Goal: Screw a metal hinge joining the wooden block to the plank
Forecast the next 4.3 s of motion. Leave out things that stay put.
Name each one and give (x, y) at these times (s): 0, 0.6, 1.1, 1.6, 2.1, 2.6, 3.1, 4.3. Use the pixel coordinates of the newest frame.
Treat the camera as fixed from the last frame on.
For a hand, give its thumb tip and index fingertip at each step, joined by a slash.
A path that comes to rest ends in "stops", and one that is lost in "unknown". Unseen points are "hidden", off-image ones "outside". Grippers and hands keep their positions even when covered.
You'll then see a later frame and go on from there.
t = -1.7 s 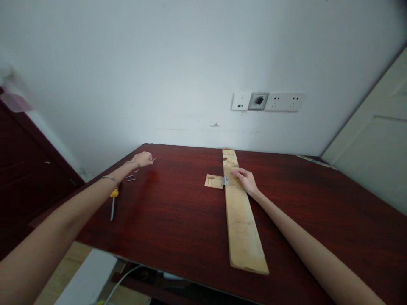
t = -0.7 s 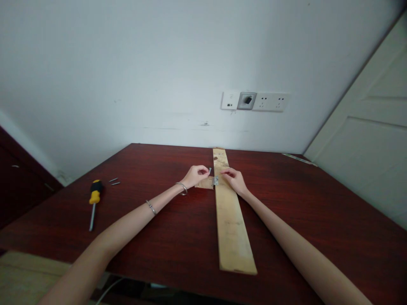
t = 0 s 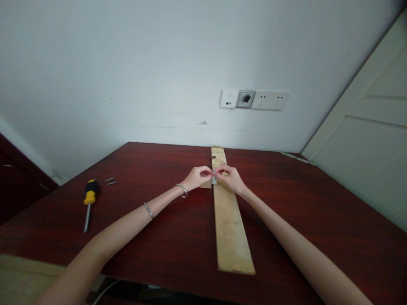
silver screw: (111, 183) (111, 183) (111, 183) (111, 183) (111, 183) (111, 183) (112, 184) (209, 166)
left hand: (213, 176)/(213, 175) (207, 170)/(207, 165) (207, 170)/(206, 166) (206, 170)/(206, 166) (183, 158)/(184, 157) (107, 180)/(107, 181) (106, 185)/(109, 184) (207, 170)/(208, 169)
right hand: (214, 173)/(214, 174) (216, 180)/(215, 180) (216, 182)/(216, 182) (218, 182)/(215, 179) (224, 175)/(221, 176) stops

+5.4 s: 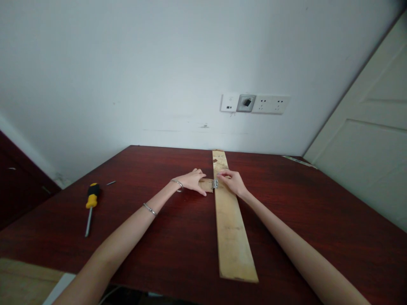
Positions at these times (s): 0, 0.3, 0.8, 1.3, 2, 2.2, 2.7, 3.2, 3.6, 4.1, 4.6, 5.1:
left hand: (205, 195)/(207, 178) (207, 194)/(208, 180) (207, 194)/(208, 181) (207, 194)/(207, 180) (207, 193)/(207, 180) (208, 193)/(207, 180) (209, 193)/(208, 180) (209, 193)/(209, 180) (209, 193)/(209, 180) (209, 194)/(209, 180) (208, 194)/(209, 179) (184, 167)/(184, 166)

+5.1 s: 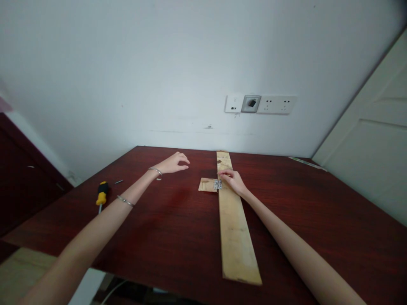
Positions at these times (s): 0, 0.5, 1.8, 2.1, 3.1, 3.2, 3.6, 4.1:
silver screw: (118, 181) (118, 181) (119, 180) (121, 180) (214, 166) (214, 166) (216, 168) (217, 172)

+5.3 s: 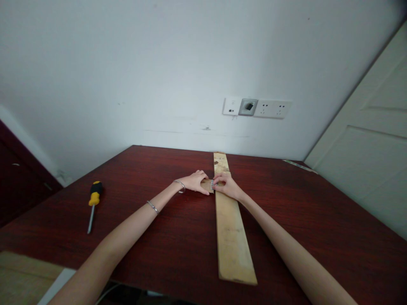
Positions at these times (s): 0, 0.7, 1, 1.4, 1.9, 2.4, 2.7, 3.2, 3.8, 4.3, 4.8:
yellow and black screwdriver: (94, 202) (94, 202) (94, 202) (94, 202) (94, 202) (96, 202) (104, 190) (182, 150) (217, 157) (220, 154) (217, 156)
left hand: (209, 196)/(209, 182) (209, 197)/(209, 182) (209, 194)/(209, 178) (174, 162)/(172, 159) (108, 186)/(90, 189) (111, 189)/(100, 192) (113, 176)/(106, 182) (185, 134)/(183, 126) (221, 145)/(218, 131) (205, 195)/(213, 174) (207, 197)/(210, 181)
right hand: (213, 187)/(213, 187) (221, 178)/(217, 176) (221, 177)/(217, 175) (221, 177)/(218, 176) (221, 178)/(217, 177) (220, 178)/(217, 178) (220, 178)/(217, 177) (219, 153)/(217, 149) (218, 149)/(223, 127) (220, 148)/(228, 127) (217, 152)/(225, 132)

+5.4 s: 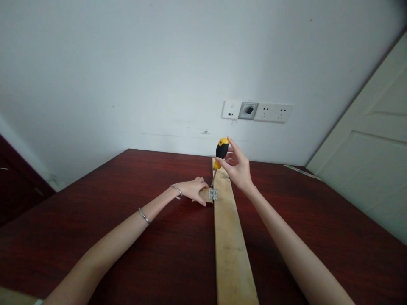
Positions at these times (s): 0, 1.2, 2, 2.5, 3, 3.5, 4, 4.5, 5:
right hand: (219, 160)/(229, 136) (216, 163)/(224, 140) (216, 163)/(224, 140) (218, 160)/(227, 138) (216, 163)/(223, 141) (216, 163)/(222, 142) (216, 164)/(222, 142) (217, 165)/(222, 142) (219, 169)/(220, 142)

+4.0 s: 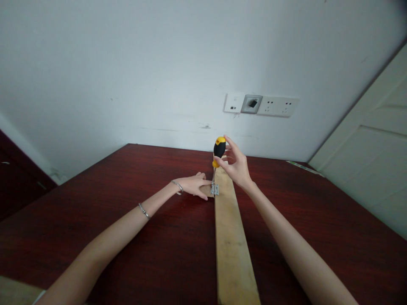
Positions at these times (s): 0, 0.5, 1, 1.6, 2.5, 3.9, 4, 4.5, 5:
right hand: (217, 159)/(224, 136) (218, 160)/(224, 136) (221, 164)/(222, 136) (216, 161)/(220, 140) (219, 157)/(221, 137) (218, 155)/(218, 139) (221, 154)/(218, 138) stops

